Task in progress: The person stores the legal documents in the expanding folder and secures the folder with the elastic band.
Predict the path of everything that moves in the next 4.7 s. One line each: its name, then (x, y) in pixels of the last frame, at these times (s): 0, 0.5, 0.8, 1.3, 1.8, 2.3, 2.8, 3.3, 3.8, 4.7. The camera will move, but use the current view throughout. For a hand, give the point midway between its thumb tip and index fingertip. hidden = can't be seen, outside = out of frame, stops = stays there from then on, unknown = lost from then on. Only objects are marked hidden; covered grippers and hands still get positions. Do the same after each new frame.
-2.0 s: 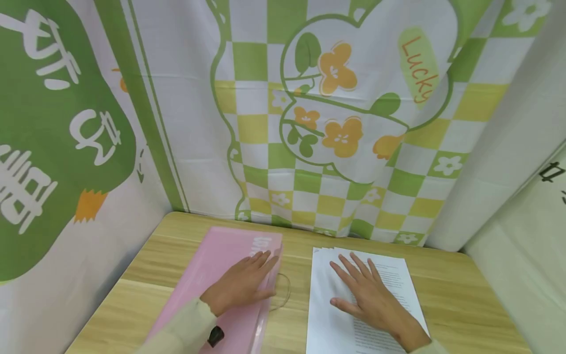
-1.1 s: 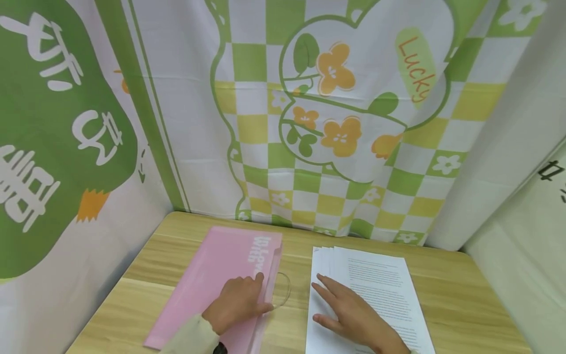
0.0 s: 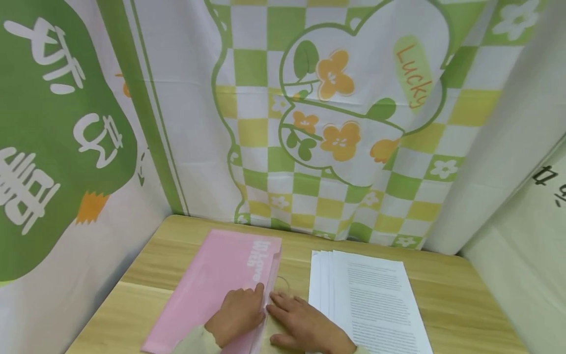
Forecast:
left hand: (265, 303) (267, 306) (264, 304) (258, 301) (255, 290) (253, 280) stops
right hand: (273, 318) (274, 320) (274, 320) (276, 319) (279, 316) (320, 294) (397, 293) unknown

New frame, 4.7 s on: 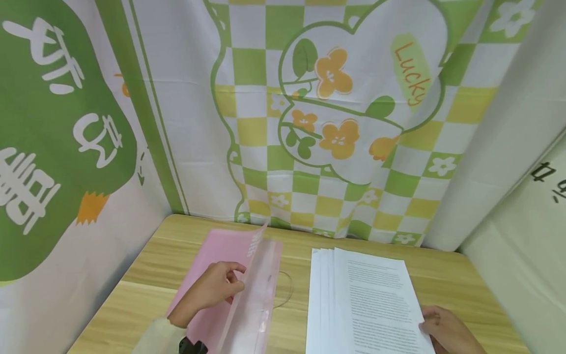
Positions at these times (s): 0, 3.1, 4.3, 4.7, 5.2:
batch of printed documents: (379, 303) (378, 294) (329, 300) (324, 299) (313, 298)
left hand: (249, 276) (242, 268) (238, 264) stops
right hand: (420, 318) (419, 299) (368, 293) (362, 291) (351, 288)

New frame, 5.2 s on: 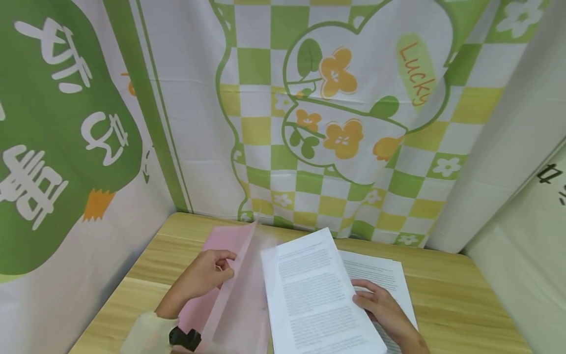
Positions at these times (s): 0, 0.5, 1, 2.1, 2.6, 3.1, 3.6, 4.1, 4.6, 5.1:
batch of printed documents: (316, 297) (309, 292) (300, 290) (290, 291) (286, 292) (284, 290) (273, 290) (267, 290) (261, 289) (255, 289)
right hand: (354, 288) (346, 283) (340, 284) (332, 290) (328, 292) (325, 292) (312, 291) (305, 291) (296, 290) (286, 290)

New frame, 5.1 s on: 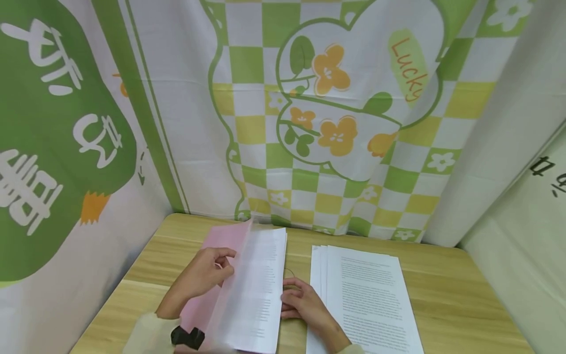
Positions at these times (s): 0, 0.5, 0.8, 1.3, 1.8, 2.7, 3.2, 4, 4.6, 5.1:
right hand: (284, 288) (277, 287) (272, 286) (270, 286) (275, 282) (340, 284) unknown

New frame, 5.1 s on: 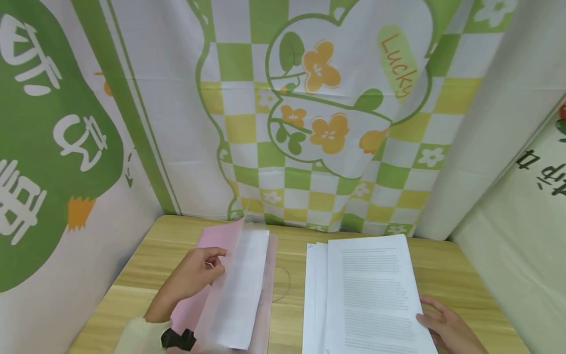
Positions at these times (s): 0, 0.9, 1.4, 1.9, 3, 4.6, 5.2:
batch of printed documents: (355, 298) (327, 291) (320, 291) (314, 291) (302, 286) stops

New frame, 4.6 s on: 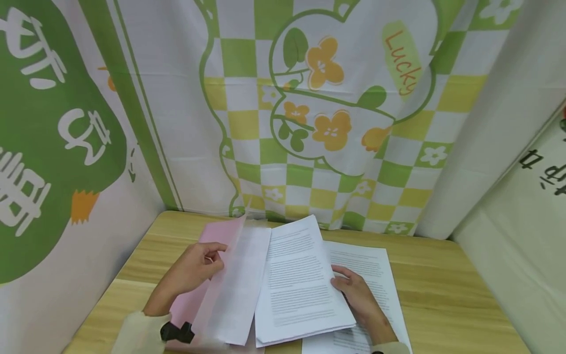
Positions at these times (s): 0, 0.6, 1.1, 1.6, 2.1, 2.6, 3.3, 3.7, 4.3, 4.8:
batch of printed documents: (300, 281) (303, 283) (294, 278) (286, 282) (283, 284) (274, 285) (270, 285) (268, 286) stops
right hand: (335, 271) (336, 272) (330, 271) (323, 275) (321, 279) (312, 282) (297, 282) (290, 281) (282, 281) (278, 281)

